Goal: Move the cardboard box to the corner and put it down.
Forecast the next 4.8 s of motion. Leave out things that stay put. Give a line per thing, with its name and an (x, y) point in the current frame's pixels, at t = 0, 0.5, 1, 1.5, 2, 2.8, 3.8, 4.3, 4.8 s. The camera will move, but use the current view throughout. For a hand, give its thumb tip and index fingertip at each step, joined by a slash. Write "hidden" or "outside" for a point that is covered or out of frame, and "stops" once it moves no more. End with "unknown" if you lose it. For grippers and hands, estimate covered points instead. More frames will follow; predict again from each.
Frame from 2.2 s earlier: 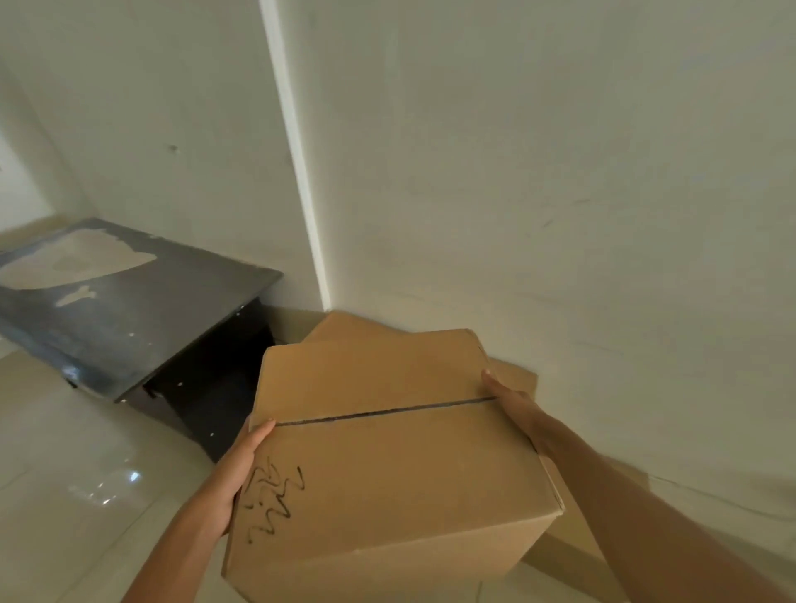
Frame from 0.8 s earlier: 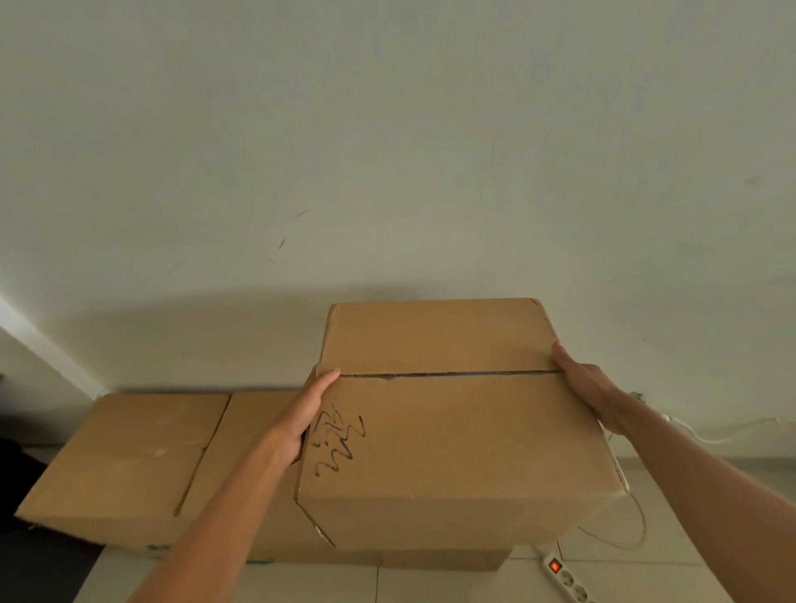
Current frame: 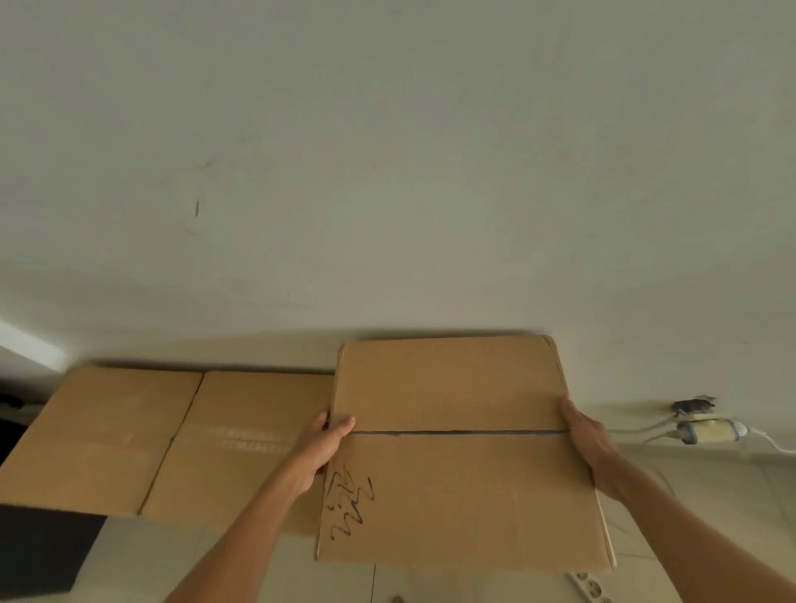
large cardboard box with black scribble: (458, 450) (425, 436) (423, 434) (416, 441) (358, 472) (358, 472) hidden hidden hidden
left hand: (356, 417)/(342, 415) (360, 436)/(339, 421) (357, 447)/(338, 426) (362, 455)/(346, 423) (316, 474)/(315, 461) outside unknown
right hand: (561, 393)/(554, 416) (522, 428)/(521, 437) (487, 455)/(512, 438) (488, 455)/(522, 460) (449, 462)/(478, 476) (87, 405)/(117, 373) unknown

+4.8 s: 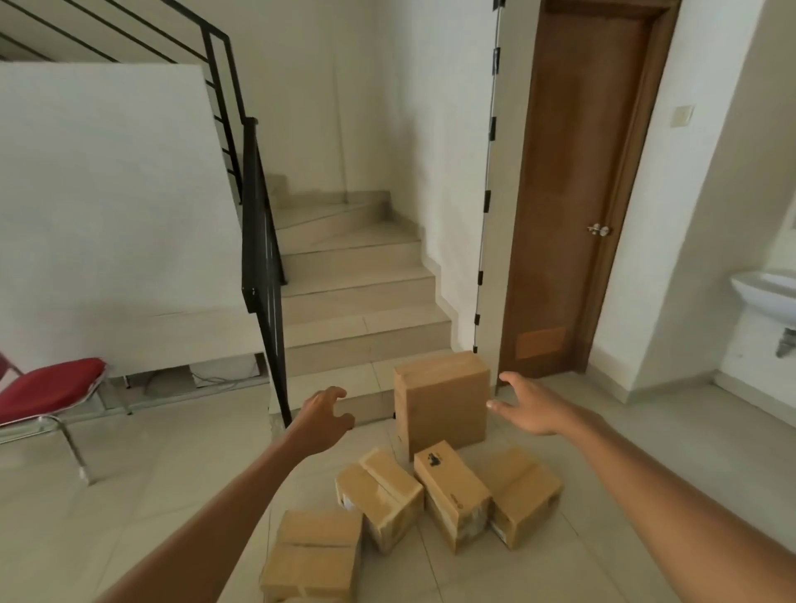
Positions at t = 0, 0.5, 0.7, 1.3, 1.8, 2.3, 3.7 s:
left hand: (352, 415)/(343, 391) (359, 317)/(350, 306) (374, 307)/(364, 298) (424, 296)/(412, 293) (420, 303)/(410, 303) (427, 320)/(417, 322) (420, 371)/(418, 383)
right hand: (485, 400)/(500, 370) (449, 305)/(458, 283) (459, 294)/(466, 275) (493, 276)/(497, 269) (481, 283)/(484, 280) (470, 300)/(474, 301) (481, 363)/(491, 365)

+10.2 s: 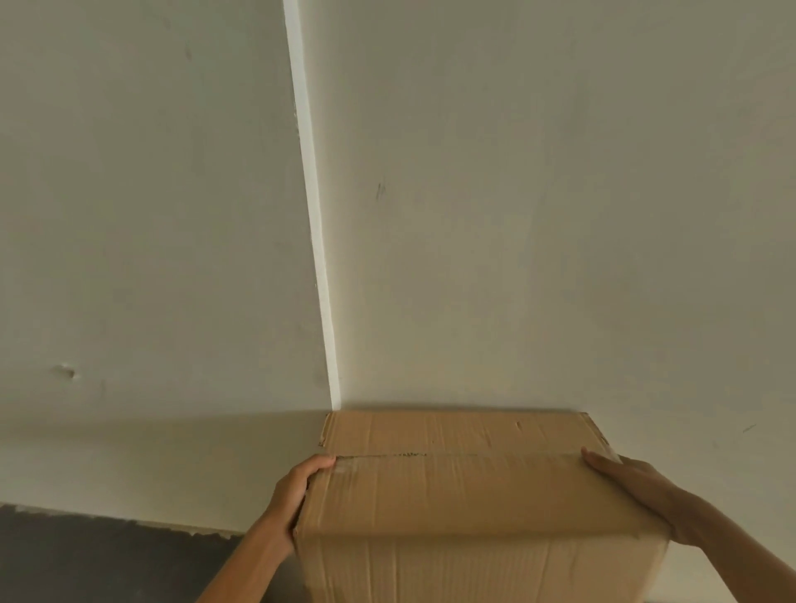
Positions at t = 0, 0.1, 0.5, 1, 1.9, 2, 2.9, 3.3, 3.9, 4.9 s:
tall cardboard box with clear tape: (479, 504) (479, 500) (472, 487) (476, 492) (485, 526) (491, 534) (491, 594) (491, 594) hidden hidden
left hand: (338, 465)/(343, 477) (341, 472)/(348, 484) (343, 459)/(344, 460) (338, 448)/(336, 445) (377, 489)/(351, 452) (376, 496)/(348, 454) (238, 595)/(218, 574) outside unknown
right hand: (586, 472)/(591, 480) (589, 478)/(591, 486) (584, 475)/(588, 490) (569, 462)/(584, 489) (576, 475)/(587, 459) (576, 477)/(589, 460) (415, 490)/(418, 464) outside unknown

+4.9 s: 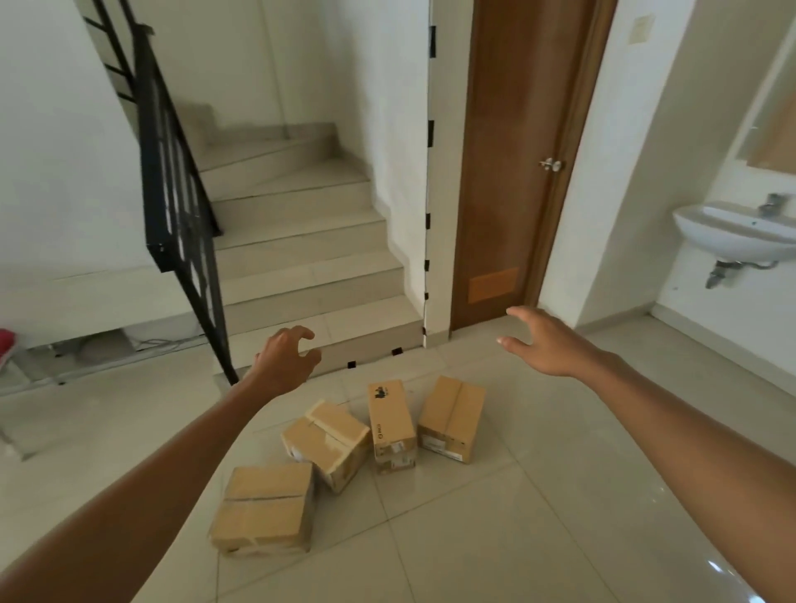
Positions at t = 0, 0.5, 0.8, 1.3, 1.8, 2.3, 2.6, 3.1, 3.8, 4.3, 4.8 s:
small cardboard box with dark center seam: (265, 507) (265, 507) (265, 507) (265, 507) (265, 507) (265, 507) (267, 507) (261, 472) (252, 340) (270, 317) (329, 361)
left hand: (319, 351)/(311, 335) (230, 395)/(226, 388) (174, 402)/(171, 397) (160, 387)/(160, 386) (209, 427)/(210, 428) (227, 486)/(217, 491) (237, 491)/(227, 502) (223, 460)/(212, 475) (201, 318)/(208, 333) (232, 283)/(240, 296) (299, 305)/(310, 313)
right hand: (498, 338)/(509, 307) (410, 348)/(419, 321) (328, 344)/(340, 320) (266, 345)/(284, 333) (277, 395)/(293, 397) (303, 471)/(308, 480) (298, 483)/(305, 500) (295, 438)/(306, 459) (294, 309)/(309, 336) (326, 282)/(343, 308) (394, 350)/(415, 376)

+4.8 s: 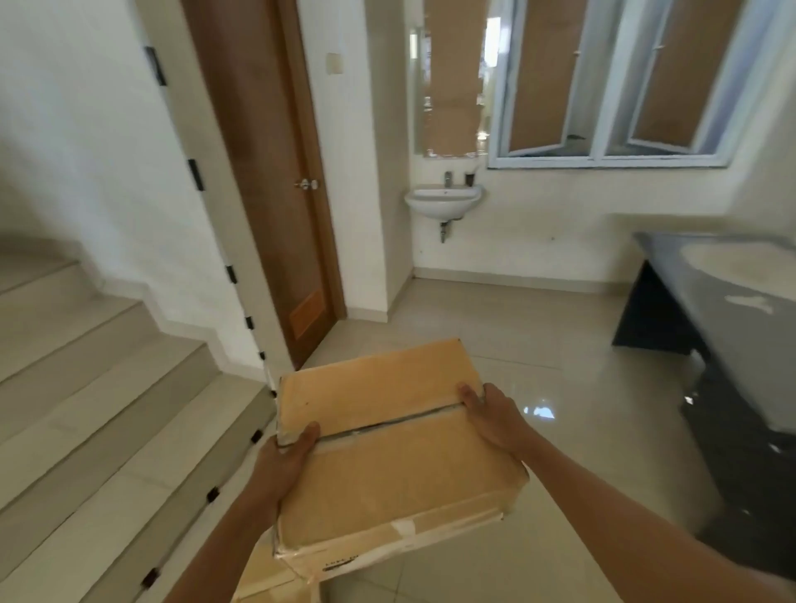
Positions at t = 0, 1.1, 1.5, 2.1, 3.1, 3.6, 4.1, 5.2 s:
small cardboard box with dark center seam: (392, 454) outside hidden hidden hidden hidden hidden hidden
left hand: (320, 418)/(313, 424) outside outside unknown

